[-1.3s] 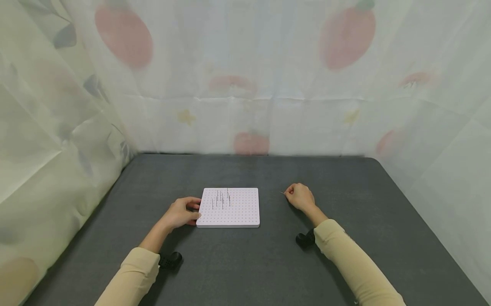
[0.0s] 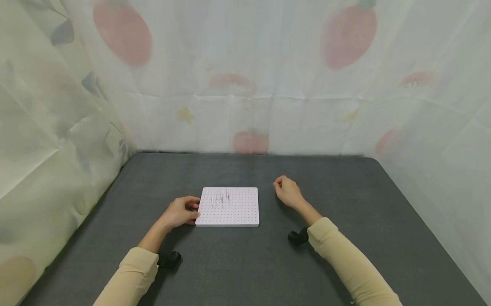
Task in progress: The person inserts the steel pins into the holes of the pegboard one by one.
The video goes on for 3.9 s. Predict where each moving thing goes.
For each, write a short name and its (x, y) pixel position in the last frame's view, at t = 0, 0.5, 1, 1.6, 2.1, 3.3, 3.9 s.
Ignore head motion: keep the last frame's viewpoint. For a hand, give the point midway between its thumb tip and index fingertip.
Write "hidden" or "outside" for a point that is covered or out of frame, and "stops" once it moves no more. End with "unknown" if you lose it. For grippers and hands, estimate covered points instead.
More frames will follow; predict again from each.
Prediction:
thin steel pin: (274, 186) (265, 187) (255, 190) (243, 194) (235, 197) (232, 200) hidden
right hand: (270, 185) (261, 183) (250, 185) (239, 189) (230, 193) (228, 197) unknown

